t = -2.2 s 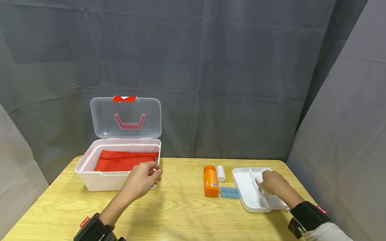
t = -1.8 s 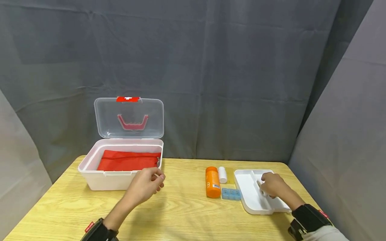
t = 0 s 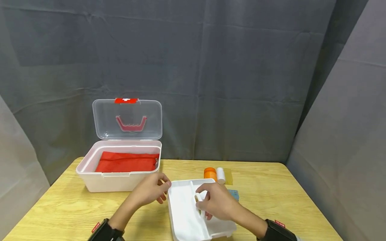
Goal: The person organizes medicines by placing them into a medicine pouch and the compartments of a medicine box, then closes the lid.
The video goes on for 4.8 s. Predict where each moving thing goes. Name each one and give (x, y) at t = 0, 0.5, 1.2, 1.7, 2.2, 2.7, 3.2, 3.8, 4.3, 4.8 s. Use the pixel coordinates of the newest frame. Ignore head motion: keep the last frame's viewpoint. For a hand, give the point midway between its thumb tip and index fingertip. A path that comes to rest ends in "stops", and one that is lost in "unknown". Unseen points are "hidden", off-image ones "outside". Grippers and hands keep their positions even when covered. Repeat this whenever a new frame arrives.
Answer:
white compartment tray: (199, 210) (192, 220) (200, 216) (201, 212) stops
orange medicine bottle: (210, 175) (210, 175) (210, 175) (210, 175) (210, 175) (206, 175) (206, 175) (205, 170) (193, 181) (187, 203)
left hand: (178, 184) (174, 195) (181, 194) stops
right hand: (202, 196) (195, 212) (201, 207) (202, 202) (211, 163) (214, 168) (212, 169) (208, 163) (197, 175) (188, 194)

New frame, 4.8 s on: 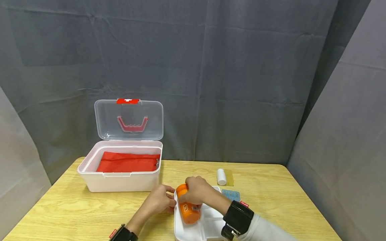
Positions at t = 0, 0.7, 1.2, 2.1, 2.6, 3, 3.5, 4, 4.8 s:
orange medicine bottle: (188, 204) (186, 212) stops
blue pill organizer: (231, 195) (231, 195) (231, 195) (230, 195) (229, 191) (228, 188) (219, 210) (214, 227) (215, 227)
right hand: (189, 194) (188, 200) (198, 184) (238, 191) (237, 190) (235, 188) (227, 209) (223, 224) (222, 223)

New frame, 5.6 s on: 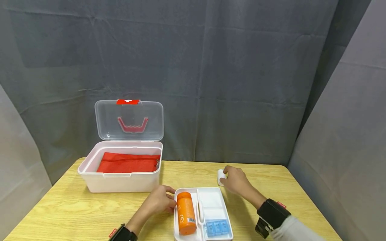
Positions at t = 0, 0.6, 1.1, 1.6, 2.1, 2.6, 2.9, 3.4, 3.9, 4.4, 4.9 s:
small white bottle: (221, 177) (220, 176) (218, 175) (216, 173) (211, 178) (211, 203) (212, 211) stops
right hand: (227, 175) (223, 175) (222, 177) (222, 175) (218, 180) (219, 201) (221, 205) (221, 209) (220, 200) (229, 172) (233, 173)

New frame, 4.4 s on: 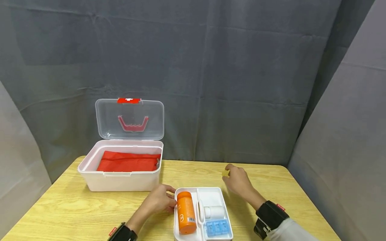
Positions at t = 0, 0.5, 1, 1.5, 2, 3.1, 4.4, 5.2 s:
white compartment tray: (202, 214) (202, 214) (202, 214) (202, 214) (202, 214) (202, 214) (198, 204) (199, 204)
orange medicine bottle: (186, 212) (186, 212) (186, 212) (186, 212) (186, 212) (186, 212) (184, 199) (184, 200)
blue pill organizer: (217, 228) (217, 228) (217, 228) (217, 228) (217, 228) (217, 228) (212, 218) (212, 218)
small white bottle: (214, 212) (214, 212) (214, 212) (214, 212) (214, 212) (214, 212) (211, 204) (211, 203)
yellow blister pack: (226, 175) (227, 174) (227, 175) (223, 177) (212, 189) (210, 198) (210, 190) (209, 190)
left hand: (183, 197) (183, 197) (183, 197) (183, 197) (183, 197) (183, 197) (182, 182) (206, 195)
right hand: (229, 172) (234, 173) (235, 175) (228, 174) (219, 186) (220, 188) (225, 191) (226, 191)

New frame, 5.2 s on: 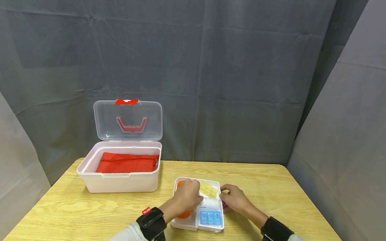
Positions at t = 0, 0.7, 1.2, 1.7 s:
white compartment tray: (197, 204) (197, 205) (197, 204) (196, 194)
blue pill organizer: (210, 218) (210, 218) (210, 218) (208, 205)
small white bottle: (210, 204) (210, 204) (210, 204) (209, 191)
yellow blister pack: (208, 189) (208, 189) (208, 189) (210, 178)
left hand: (205, 195) (203, 196) (202, 197) (200, 186)

